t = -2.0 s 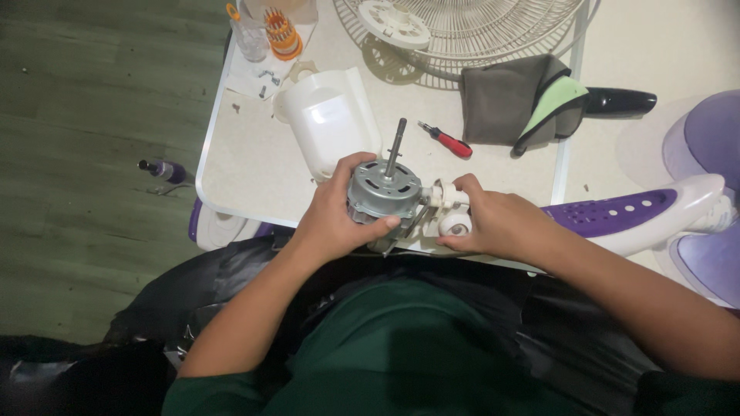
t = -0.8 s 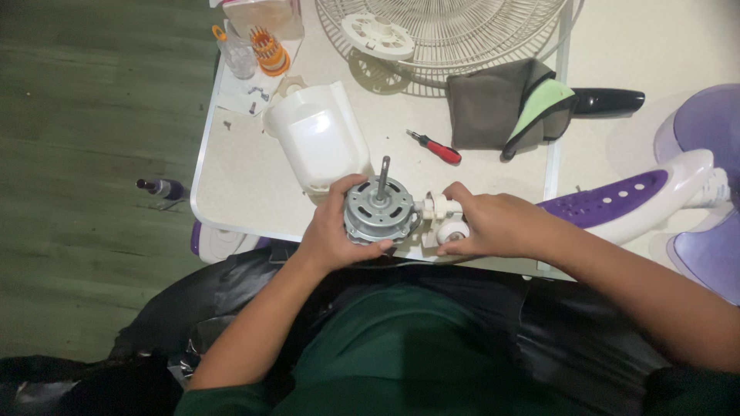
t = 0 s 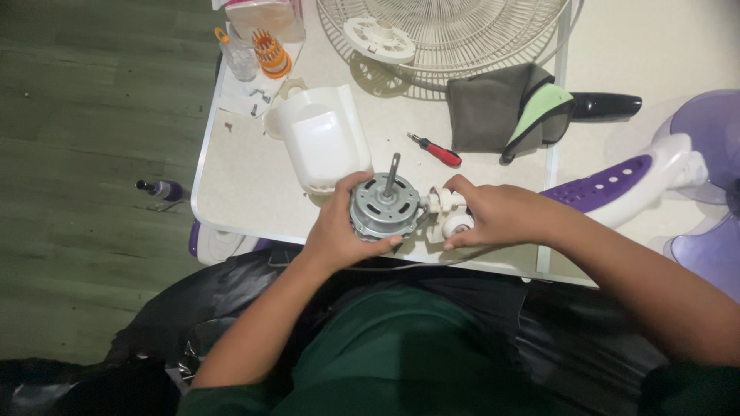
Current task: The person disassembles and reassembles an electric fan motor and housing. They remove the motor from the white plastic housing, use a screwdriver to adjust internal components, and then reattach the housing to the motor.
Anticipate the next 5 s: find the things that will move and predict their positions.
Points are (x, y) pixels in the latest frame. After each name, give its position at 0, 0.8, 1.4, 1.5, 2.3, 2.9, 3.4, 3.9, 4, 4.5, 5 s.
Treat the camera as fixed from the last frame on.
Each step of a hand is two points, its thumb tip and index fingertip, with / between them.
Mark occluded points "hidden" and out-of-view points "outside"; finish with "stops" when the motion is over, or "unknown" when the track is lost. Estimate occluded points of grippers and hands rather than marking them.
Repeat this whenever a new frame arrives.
silver metal fan motor: (385, 208) (398, 210) (406, 203) (405, 203) (403, 195) (403, 193) (397, 203) (400, 212) (401, 210) (398, 218) (407, 234)
white and purple fan neck housing: (584, 200) (580, 211) (590, 202) (590, 200) (587, 174) (582, 168) (569, 183) stops
red-handled screwdriver: (437, 151) (437, 151) (437, 151) (437, 151) (437, 151) (437, 151) (432, 162) (433, 165) (436, 163) (459, 274) (421, 305)
left hand: (399, 242)/(367, 174) (415, 236)/(382, 176) (407, 216)/(387, 167) (405, 216)/(387, 171) (397, 196)/(379, 177) (404, 204)/(386, 174) (395, 212)/(376, 184) (398, 219)/(380, 194) (398, 218)/(380, 196) (389, 236)/(357, 186) (408, 256)/(418, 219)
right hand: (448, 249)/(451, 191) (460, 257)/(455, 182) (477, 238)/(461, 176) (478, 237)/(459, 175) (476, 218)/(451, 173) (470, 221)/(458, 167) (448, 176)/(460, 163) (441, 177)/(456, 167) (444, 173)/(459, 166) (450, 264)/(470, 268) (412, 294)/(432, 305)

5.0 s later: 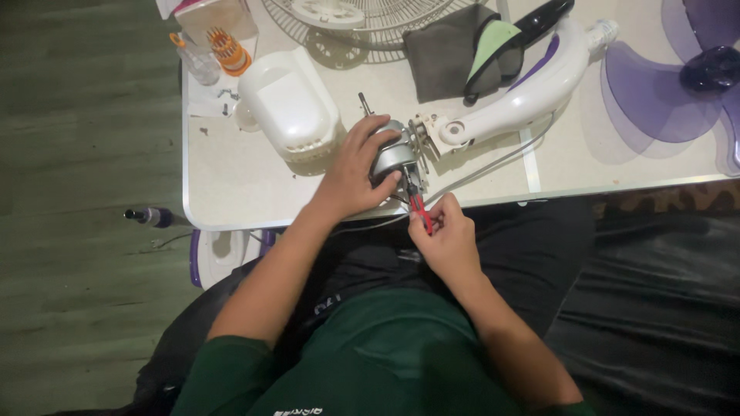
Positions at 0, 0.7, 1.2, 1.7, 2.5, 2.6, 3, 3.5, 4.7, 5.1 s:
right hand: (411, 213)/(432, 219) (412, 211)/(431, 216) (417, 208)/(434, 216) (412, 213)/(434, 213) (415, 207)/(432, 204) (415, 208)/(431, 205) (415, 207)/(431, 205) (415, 209)/(429, 202) (413, 208)/(423, 196) (413, 206)/(430, 196)

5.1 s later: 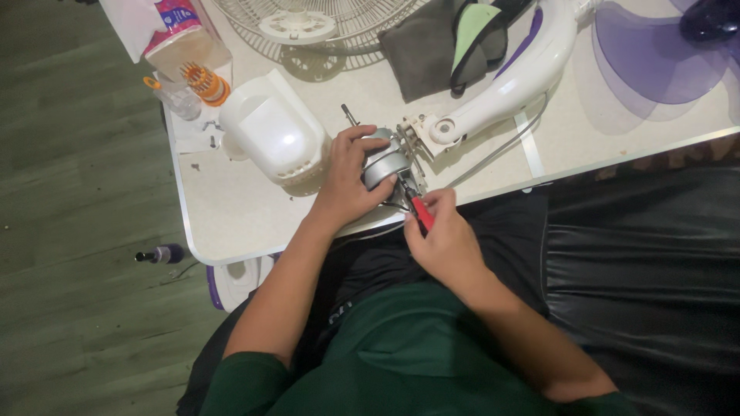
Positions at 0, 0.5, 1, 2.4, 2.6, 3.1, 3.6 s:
silver metal fan motor: (382, 161) (382, 161) (384, 161) (388, 163) (394, 165) (417, 162) (403, 162)
white and purple fan neck housing: (521, 79) (521, 79) (521, 79) (521, 79) (521, 79) (547, 74) (587, 35)
red-handled screwdriver: (419, 207) (418, 202) (422, 207) (535, 155) (540, 152) hidden hidden
left hand: (391, 178)/(381, 144) (391, 178)/(381, 141) (394, 179)/(384, 142) (407, 180)/(364, 146) (413, 185)/(372, 147) (432, 203)/(411, 153) (430, 212)/(384, 160)
right hand: (413, 212)/(428, 199) (420, 200)/(425, 202) (415, 206)/(426, 204) (525, 164)/(541, 140) (521, 151)/(558, 106) (510, 126)/(499, 104) (515, 88)/(510, 79)

